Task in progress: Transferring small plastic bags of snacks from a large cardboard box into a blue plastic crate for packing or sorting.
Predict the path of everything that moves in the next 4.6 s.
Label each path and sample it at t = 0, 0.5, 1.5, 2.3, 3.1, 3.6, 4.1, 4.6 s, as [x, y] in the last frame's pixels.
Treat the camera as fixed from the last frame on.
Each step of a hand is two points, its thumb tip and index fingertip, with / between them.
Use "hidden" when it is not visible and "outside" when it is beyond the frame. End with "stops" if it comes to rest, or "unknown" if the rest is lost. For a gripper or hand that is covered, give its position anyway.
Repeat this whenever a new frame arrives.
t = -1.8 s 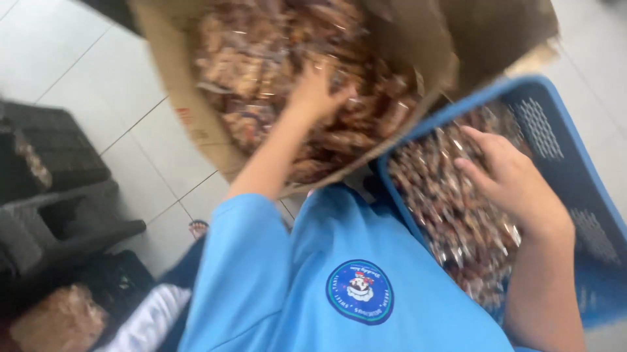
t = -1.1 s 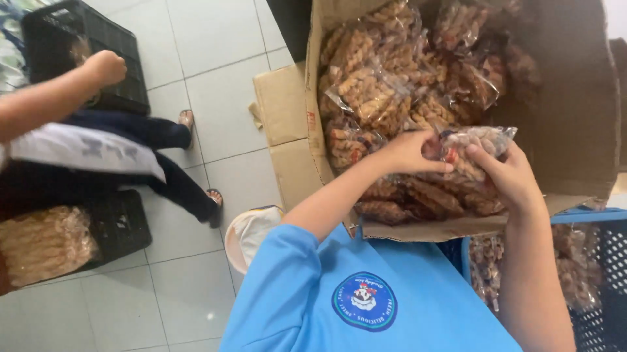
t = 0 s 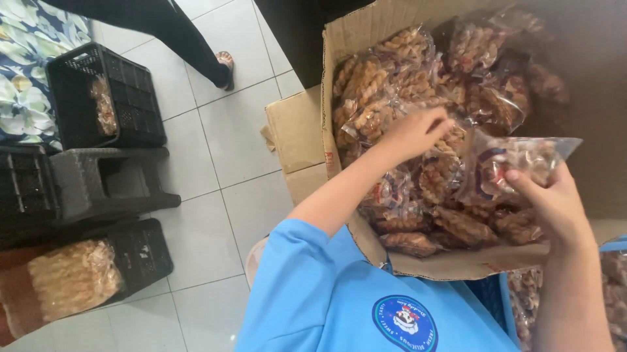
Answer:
clear snack bag with red and blue logo: [519, 168] [562, 162] [506, 176] [540, 167] [527, 155] [539, 138] [523, 164] [513, 167]
clear bag of twisted snacks: hidden [391, 123] [446, 159] [456, 119] [474, 159] [492, 177] [458, 118] [458, 119]
left hand: [452, 125]/[444, 134] [431, 181]/[422, 145] [455, 115]/[461, 126] [450, 114]/[445, 116] [465, 168]/[473, 148] [485, 200]/[496, 172] [449, 119]/[448, 112] [456, 118]/[450, 116]
right hand: [508, 174]/[523, 150] [536, 164]/[548, 156] [504, 187]/[503, 173] [575, 158]/[553, 164] [511, 177]/[537, 143] [547, 151]/[532, 152] [536, 161]/[531, 161] [522, 160]/[532, 167]

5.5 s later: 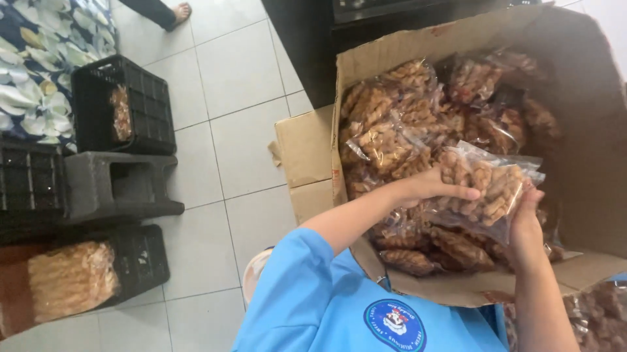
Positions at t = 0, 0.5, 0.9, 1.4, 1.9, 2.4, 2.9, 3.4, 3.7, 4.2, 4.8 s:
clear snack bag with red and blue logo: hidden hidden hidden hidden [516, 188] [525, 192] [498, 185] [510, 171] [478, 155] [432, 131] [420, 151]
clear bag of twisted snacks: [485, 188] [483, 190] [471, 206] [462, 210] [468, 203] [451, 178] [464, 208] [475, 190] [476, 184] [523, 183] [521, 193]
left hand: [476, 197]/[483, 180] [474, 199]/[460, 126] [457, 222]/[486, 185] [461, 194]/[471, 173] [466, 186]/[445, 193] [454, 171]/[467, 153] [459, 223]/[469, 198] [478, 186]/[479, 196] [471, 177]/[468, 166] [442, 139]/[395, 91] [422, 149]/[425, 132]
right hand: [538, 188]/[507, 167] [463, 211]/[503, 179] [453, 226]/[480, 188] [569, 205]/[509, 180] [502, 193]/[500, 187] [495, 197]/[521, 174] [495, 186]/[495, 189] [573, 192]/[506, 163] [479, 197]/[518, 165] [533, 193]/[540, 174] [544, 202]/[525, 172]

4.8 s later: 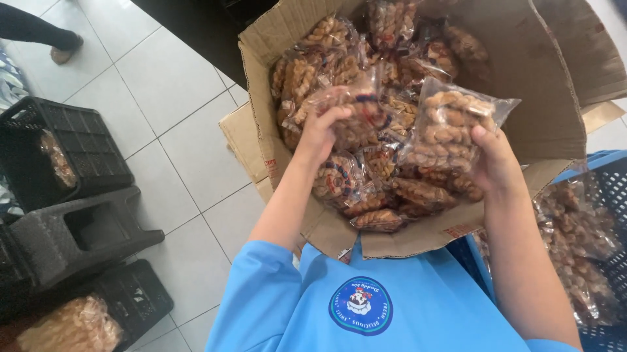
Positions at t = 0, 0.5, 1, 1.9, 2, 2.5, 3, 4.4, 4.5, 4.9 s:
clear bag of twisted snacks: [453, 129] [414, 154] [446, 119] [452, 133] [453, 130] [468, 132] [475, 128] outside outside [601, 327]
clear snack bag with red and blue logo: hidden hidden [298, 73] [405, 104] [403, 107] [411, 108] [370, 101] hidden hidden hidden
left hand: [351, 111]/[350, 93] [396, 134]/[399, 135] [328, 79]/[290, 66] [393, 131]/[392, 102] [391, 132]/[391, 104] [405, 131]/[396, 115] [368, 103]/[372, 96] outside outside [625, 323]/[611, 278]
right hand: [473, 132]/[453, 106] [410, 152]/[414, 155] [467, 114]/[457, 103] [468, 127]/[438, 105] [470, 122]/[449, 103] [493, 119]/[462, 106] [503, 129]/[481, 94] outside outside outside

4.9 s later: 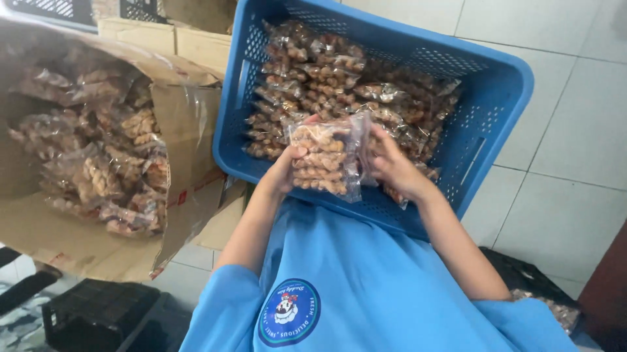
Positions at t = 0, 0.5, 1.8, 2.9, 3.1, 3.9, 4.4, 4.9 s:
clear bag of twisted snacks: [325, 156] [320, 137] [396, 85] hidden hidden hidden hidden hidden
clear bag of twisted snacks: hidden hidden hidden [84, 182] [84, 182] [44, 163] [8, 122] [21, 149]
clear bag of twisted snacks: hidden hidden hidden hidden hidden outside [3, 158] outside
left hand: [321, 142]/[318, 105] [305, 134]/[293, 117] [399, 90]/[403, 60] [140, 185]/[108, 155] [79, 191]/[71, 178] [37, 175]/[54, 168] [31, 157]/[24, 157] outside
right hand: [365, 155]/[367, 117] [348, 129]/[354, 109] [389, 106]/[396, 93] unknown

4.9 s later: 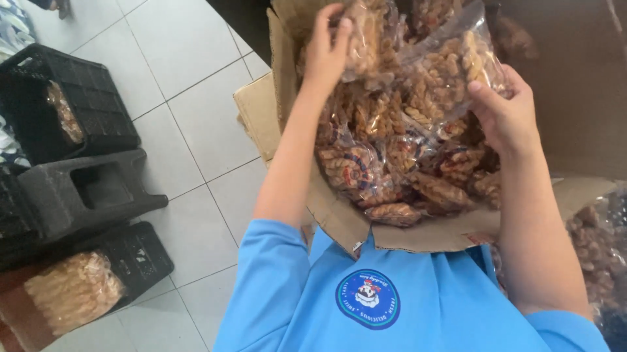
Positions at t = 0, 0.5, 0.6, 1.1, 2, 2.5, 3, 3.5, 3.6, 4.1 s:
clear bag of twisted snacks: [451, 73] [460, 101] [488, 92] [446, 120] [432, 122] [501, 78] [447, 110] [495, 155] [535, 176] outside
clear bag of twisted snacks: [370, 39] [389, 100] [392, 105] [397, 112] hidden hidden hidden hidden hidden hidden
clear bag of twisted snacks: hidden hidden hidden hidden hidden [378, 101] [395, 96] hidden hidden hidden
left hand: [347, 26]/[342, 11] [382, 108]/[390, 84] [383, 94]/[390, 82] [405, 111]/[400, 101] [396, 95]/[392, 86] [386, 103]/[385, 100] [398, 116]/[407, 93] [454, 142]/[457, 124] [493, 165]/[473, 154] outside
right hand: [473, 85]/[479, 68] [503, 92]/[472, 65] [528, 88]/[488, 55] [470, 104]/[447, 97] [453, 102]/[440, 101] [503, 84]/[507, 56] [474, 109]/[451, 102] [517, 156]/[512, 133] [568, 192]/[568, 151] outside

